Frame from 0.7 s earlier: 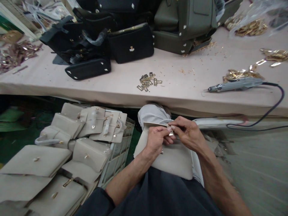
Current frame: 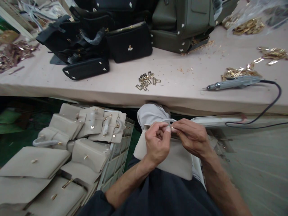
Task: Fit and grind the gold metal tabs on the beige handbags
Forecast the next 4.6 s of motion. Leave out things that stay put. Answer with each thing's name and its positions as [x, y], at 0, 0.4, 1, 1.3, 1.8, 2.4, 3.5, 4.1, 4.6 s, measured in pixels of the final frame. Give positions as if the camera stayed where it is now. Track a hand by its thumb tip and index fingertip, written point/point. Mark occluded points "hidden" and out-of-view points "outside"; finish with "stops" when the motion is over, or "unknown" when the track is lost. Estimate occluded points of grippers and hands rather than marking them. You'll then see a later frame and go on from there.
beige handbag: [169, 157] [165, 154] [165, 153] [165, 152] [164, 151] [164, 150] [161, 149] [159, 149] [161, 151]
gold metal tab: [171, 128] [171, 125] [173, 122] [172, 121] [172, 120] [171, 117] [164, 113] stops
left hand: [171, 128]/[171, 127] [172, 127]/[174, 120] [175, 123]/[178, 121] [176, 121]/[177, 119] [176, 120]/[176, 118] [174, 118]/[174, 117] [165, 113]/[167, 117] stops
right hand: [175, 130]/[170, 130] [174, 125]/[170, 126] [174, 119]/[173, 121] [172, 117]/[173, 119] [172, 116]/[172, 118] [171, 112]/[171, 115] [146, 80]/[149, 74] [143, 77]/[144, 76] [142, 76]/[144, 74]

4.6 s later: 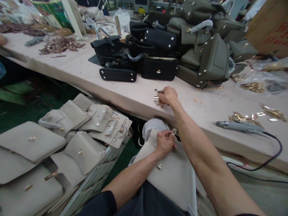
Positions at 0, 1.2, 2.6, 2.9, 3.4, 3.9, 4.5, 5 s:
gold metal tab: hidden hidden [182, 131] [178, 132] [177, 132] [178, 132] [180, 134] [176, 132]
left hand: [176, 133]/[176, 138] [176, 133]/[176, 137] [177, 134]/[179, 136] stops
right hand: [162, 95]/[164, 93] [186, 105]/[186, 105] [183, 129]/[183, 129] [180, 129]/[180, 129] [180, 130]/[179, 129] [180, 131]/[179, 129] [183, 131]/[183, 129] [179, 131]/[178, 129]

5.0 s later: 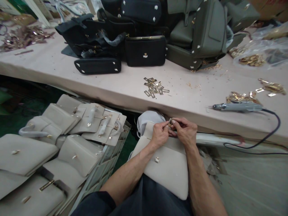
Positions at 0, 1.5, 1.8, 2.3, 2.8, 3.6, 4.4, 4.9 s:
beige handbag: [162, 161] [161, 161] [162, 162] [162, 161] [161, 161] [163, 156] [162, 153] [163, 151]
gray corded electric rotary tool: [238, 107] [238, 107] [238, 107] [238, 107] [238, 107] [238, 107] [256, 104] [252, 98]
right hand: [174, 121]/[172, 119] [173, 122]/[171, 119] [173, 122]/[171, 119] [172, 122]/[171, 120] [170, 120]/[170, 120] [206, 112]/[206, 110] [250, 101]/[253, 101] [260, 88]/[258, 84]

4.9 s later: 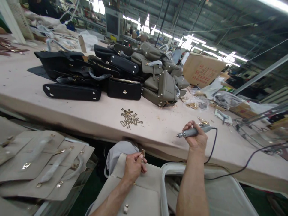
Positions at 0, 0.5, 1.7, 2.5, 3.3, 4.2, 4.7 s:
beige handbag: [134, 193] [136, 188] [139, 181] [138, 183] [134, 208] [133, 209] hidden
gray corded electric rotary tool: [194, 132] [192, 112] [186, 113] [185, 112] [179, 144] [163, 146] [162, 148]
right hand: [196, 126]/[195, 123] [188, 105]/[190, 107] [183, 106]/[184, 109] [181, 106]/[182, 108] [169, 137]/[171, 138] [150, 142]/[152, 145] [148, 147]/[152, 149]

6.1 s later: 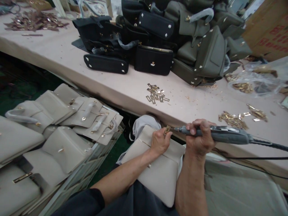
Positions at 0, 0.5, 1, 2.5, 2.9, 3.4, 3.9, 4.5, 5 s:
gray corded electric rotary tool: [212, 133] [218, 137] [209, 135] [207, 135] [207, 135] [207, 135] [203, 134] [207, 137] [209, 138]
right hand: [204, 122]/[202, 127] [208, 125]/[206, 130] [196, 124]/[198, 129] [194, 123]/[196, 128] [194, 123]/[195, 128] [195, 123]/[196, 129] [187, 122]/[191, 129] [191, 125]/[193, 130] [195, 126]/[198, 132]

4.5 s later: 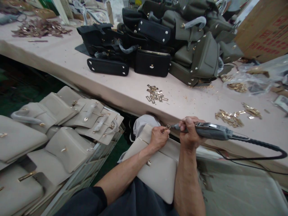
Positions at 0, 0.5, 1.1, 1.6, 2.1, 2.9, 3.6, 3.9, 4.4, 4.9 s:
gray corded electric rotary tool: [202, 130] [204, 131] [212, 129] [182, 127] [182, 128] [181, 129] [183, 129] [185, 128] [202, 130] [194, 127]
right hand: [188, 119]/[190, 124] [191, 120]/[194, 126] [194, 117]/[196, 122] [171, 128]/[174, 129] [171, 127]/[175, 127] [169, 126]/[174, 127] [173, 125]/[176, 126] [175, 125]/[178, 126] [186, 119]/[188, 125] [177, 118]/[179, 123]

